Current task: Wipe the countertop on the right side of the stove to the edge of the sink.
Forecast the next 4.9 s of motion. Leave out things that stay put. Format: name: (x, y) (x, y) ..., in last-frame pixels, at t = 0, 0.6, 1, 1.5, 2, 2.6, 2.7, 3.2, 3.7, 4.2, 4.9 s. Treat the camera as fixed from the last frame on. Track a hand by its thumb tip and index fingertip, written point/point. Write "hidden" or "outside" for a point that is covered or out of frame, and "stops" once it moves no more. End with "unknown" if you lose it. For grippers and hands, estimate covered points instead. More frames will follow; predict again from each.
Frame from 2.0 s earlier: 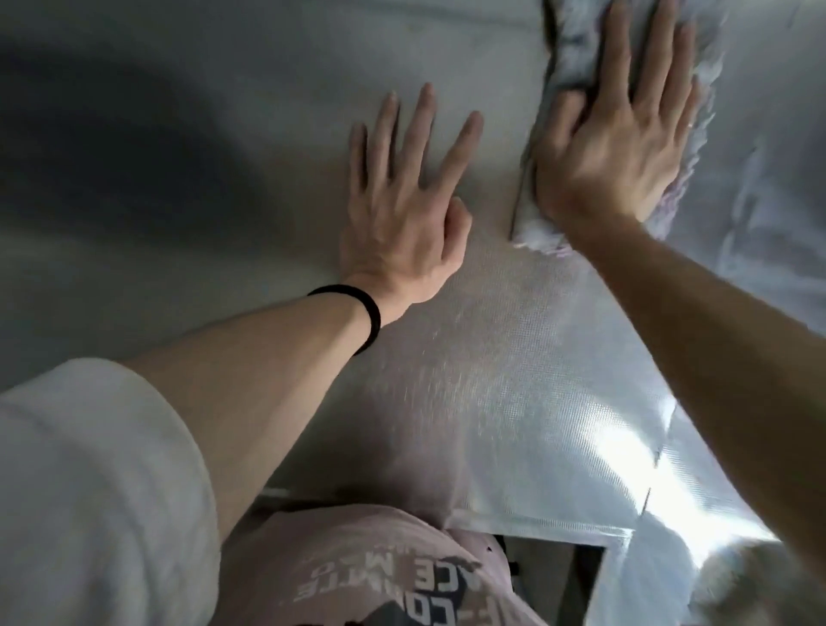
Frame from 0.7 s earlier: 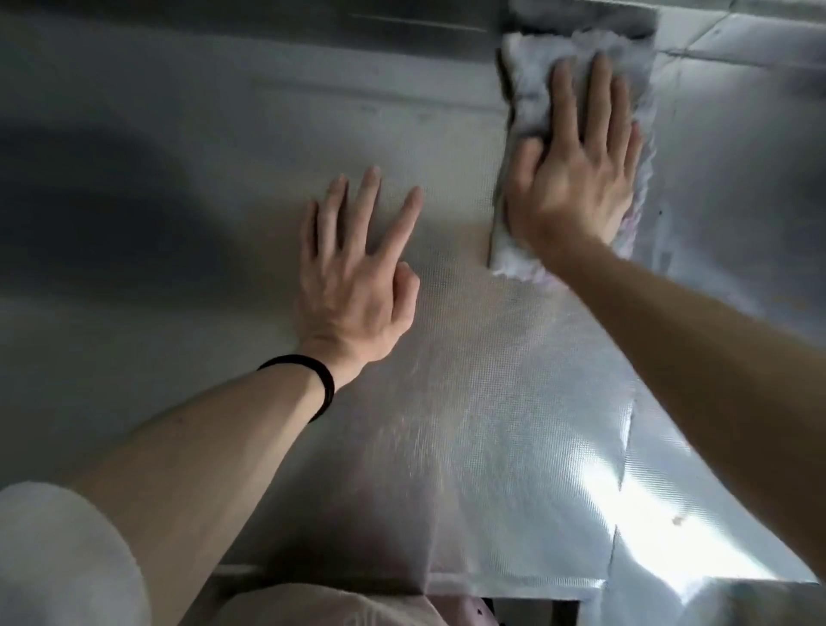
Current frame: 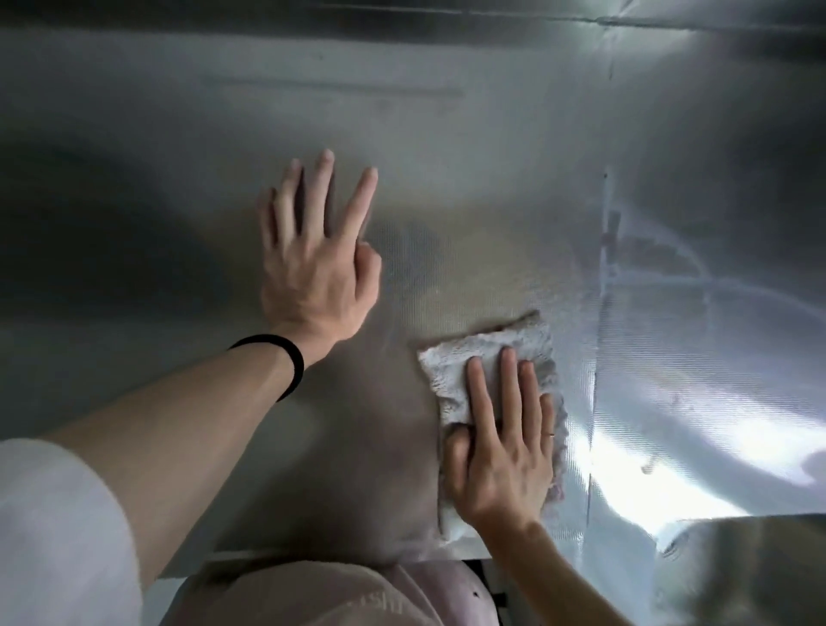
gray cleaning cloth with purple edge: (498, 428) (537, 117) (522, 403) (560, 228) (580, 132) (535, 478) (535, 479) (560, 444) (678, 146) (610, 443) (714, 136)
left hand: (355, 246)/(360, 170) (355, 241)/(356, 169) (355, 244)/(361, 170) (353, 241)/(356, 168) (355, 240)/(355, 170) (357, 241)/(359, 169) (359, 243)/(358, 169) (483, 237)/(497, 162) (496, 233)/(509, 163) (491, 239)/(507, 164) (491, 232)/(501, 162)
right hand: (462, 420)/(479, 359) (505, 88)/(522, 21) (490, 402)/(510, 345) (524, 221)/(547, 154) (549, 105)/(572, 42) (505, 467)/(533, 413) (503, 469)/(534, 414) (523, 434)/(554, 373) (656, 113)/(675, 71) (573, 437)/(607, 384) (682, 112)/(713, 46)

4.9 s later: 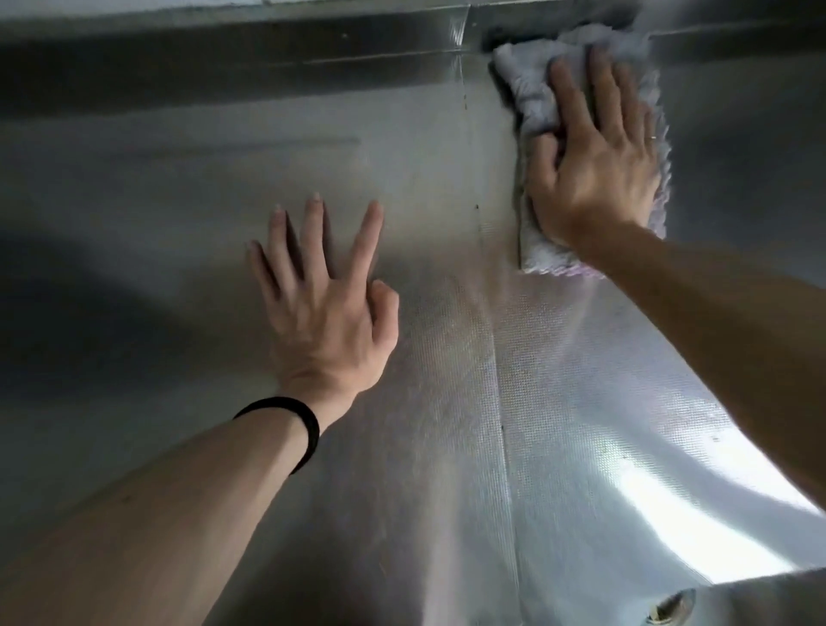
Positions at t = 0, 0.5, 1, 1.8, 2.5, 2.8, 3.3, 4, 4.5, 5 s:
gray cleaning cloth with purple edge: (591, 152) (547, 519) (571, 275) (581, 496) (643, 142) (568, 390) (416, 449) (735, 434) (589, 517) (691, 428)
left hand: (366, 282)/(363, 208) (363, 285)/(366, 207) (364, 284)/(363, 207) (369, 286)/(366, 209) (367, 280)/(362, 204) (365, 285)/(366, 207) (360, 283)/(361, 207) (371, 281)/(364, 203) (491, 283)/(493, 213) (500, 290)/(497, 212)
right hand: (547, 133)/(569, 63) (510, 508)/(532, 441) (527, 266)/(547, 197) (544, 479)/(572, 418) (610, 120)/(634, 55) (520, 380)/(550, 314) (354, 444)/(399, 369) (694, 408)/(737, 350) (532, 499)/(567, 431) (632, 419)/(655, 346)

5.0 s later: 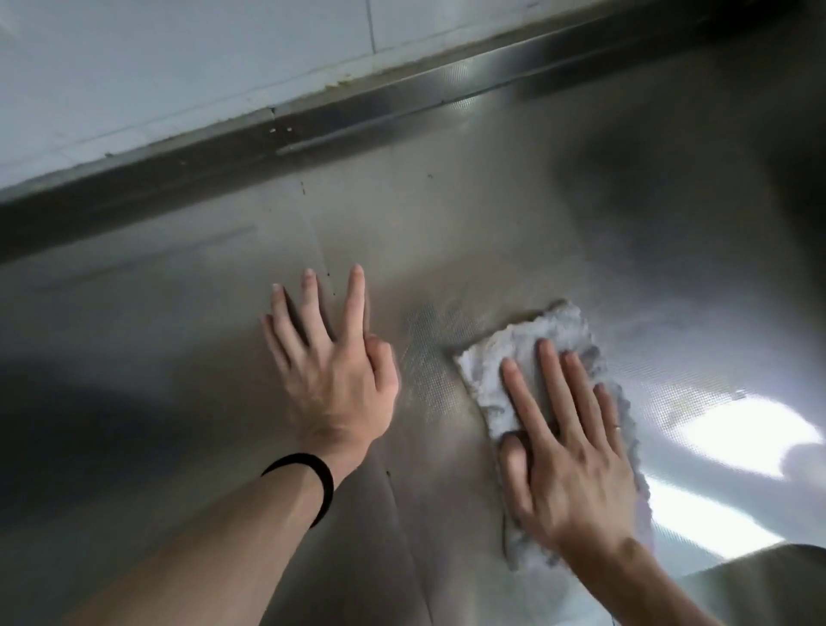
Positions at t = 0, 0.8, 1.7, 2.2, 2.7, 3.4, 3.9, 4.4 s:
gray cleaning cloth with purple edge: (560, 436) (542, 404) (529, 166) (620, 502) (569, 161) (662, 439) (674, 380) (662, 132)
left hand: (363, 341)/(347, 273) (362, 341)/(346, 274) (364, 330)/(349, 269) (361, 340)/(347, 273) (362, 337)/(345, 275) (366, 337)/(345, 274) (493, 292)/(495, 226) (495, 282)/(492, 221)
right hand: (512, 437)/(515, 363) (499, 399)/(514, 333) (489, 146)/(500, 92) (580, 493)/(597, 422) (528, 142)/(535, 86) (613, 434)/(622, 364) (615, 378)/(619, 309) (628, 116)/(644, 59)

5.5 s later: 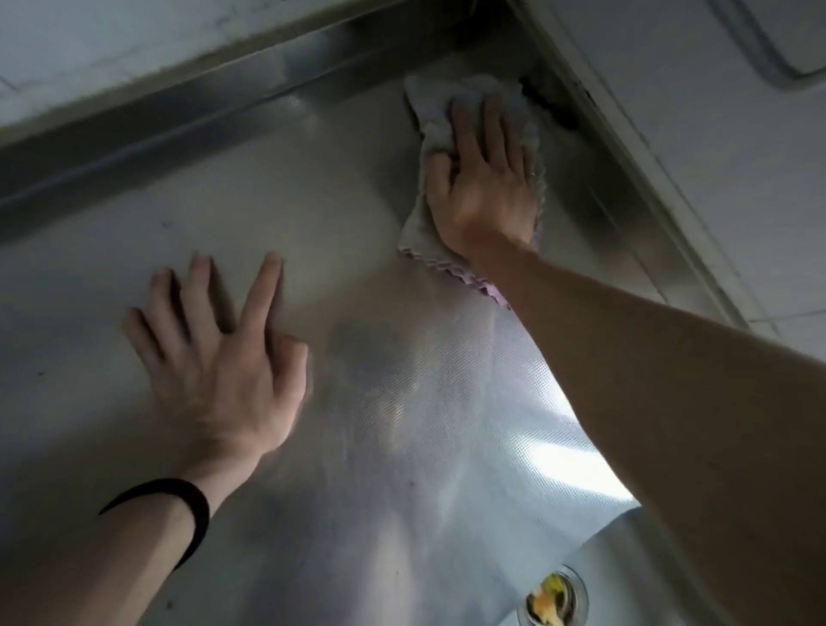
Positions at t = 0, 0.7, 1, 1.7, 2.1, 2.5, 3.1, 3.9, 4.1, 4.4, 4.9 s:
gray cleaning cloth with purple edge: (475, 185) (601, 365) (376, 519) (434, 421) (388, 500) outside outside outside outside outside outside
left hand: (277, 335)/(257, 263) (282, 338)/(265, 262) (284, 341)/(265, 261) (201, 587)/(244, 493) (200, 609)/(245, 516) (193, 618)/(249, 516) (192, 582)/(230, 491) outside outside outside outside
right hand: (443, 152)/(465, 102) (584, 329)/(610, 280) (334, 512)/(375, 431) (396, 391)/(433, 324) (360, 468)/(409, 406) outside outside/(271, 591) outside outside outside outside

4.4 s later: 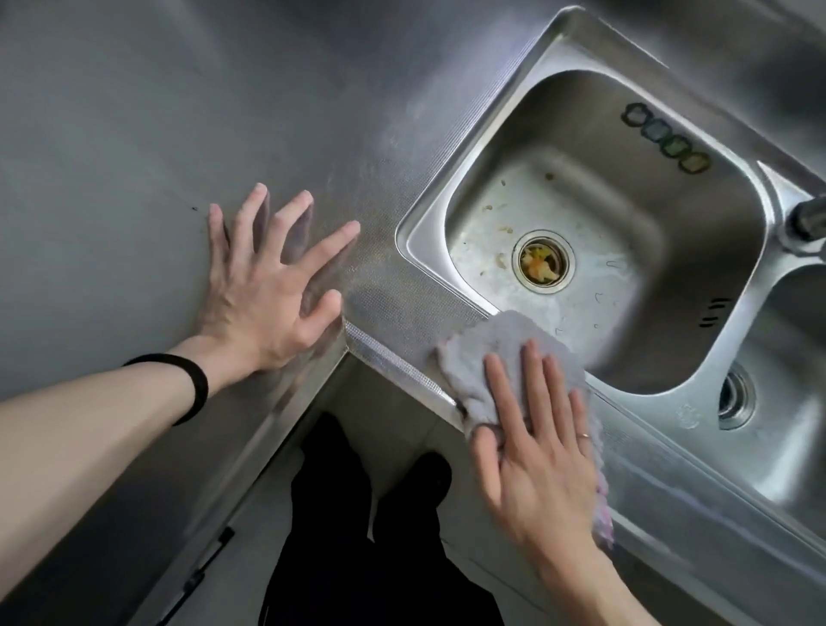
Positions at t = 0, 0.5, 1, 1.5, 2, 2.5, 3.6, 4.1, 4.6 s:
gray cleaning cloth with purple edge: (529, 419) (575, 452) (411, 327) (668, 505) (730, 553) (718, 528) (770, 582) (729, 539) outside
left hand: (337, 291)/(350, 224) (336, 295)/(348, 225) (335, 291)/(348, 223) (403, 315)/(420, 249) (543, 386)/(539, 348) (543, 383)/(538, 344) (547, 380)/(538, 345) (545, 380)/(534, 347) (540, 385)/(530, 346)
right hand: (487, 428)/(503, 360) (533, 450)/(556, 391) (365, 332)/(397, 265) (637, 507)/(665, 452) (698, 555)/(721, 500) (676, 515)/(723, 474) (723, 581)/(740, 511) (679, 535)/(698, 466) (811, 615)/outside

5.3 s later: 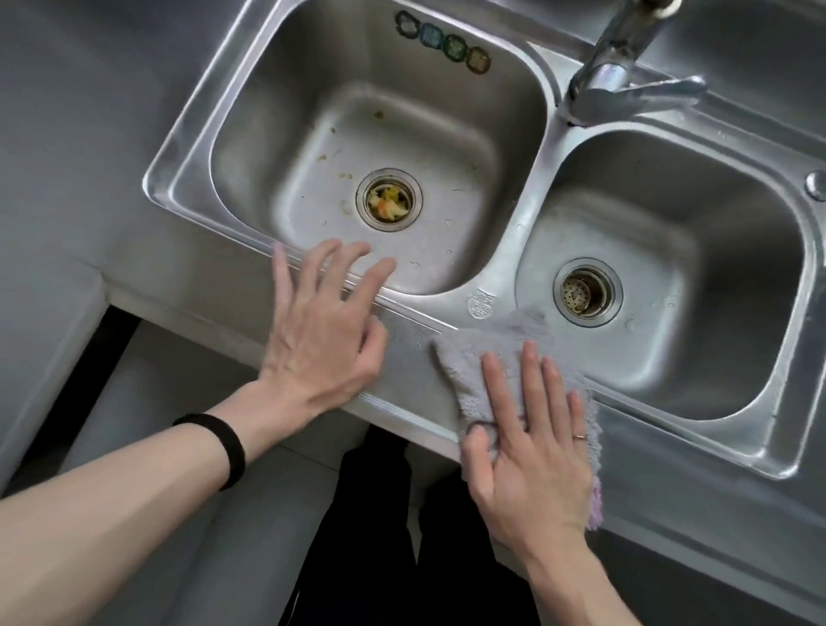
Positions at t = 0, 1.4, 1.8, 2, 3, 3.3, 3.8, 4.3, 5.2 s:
gray cleaning cloth with purple edge: (524, 419) (796, 511) outside outside outside (714, 504) outside outside outside
left hand: (372, 324)/(383, 268) (581, 406)/(567, 382) (582, 404)/(567, 380) (584, 403)/(569, 381) (583, 403)/(567, 383) (582, 403)/(566, 382) (582, 404)/(566, 374) (790, 461)/(774, 395) (778, 467)/(756, 396)
right hand: (486, 429)/(500, 357) (771, 471)/outside (819, 519)/outside outside outside (663, 512)/(720, 459) (798, 578)/outside outside (790, 541)/outside

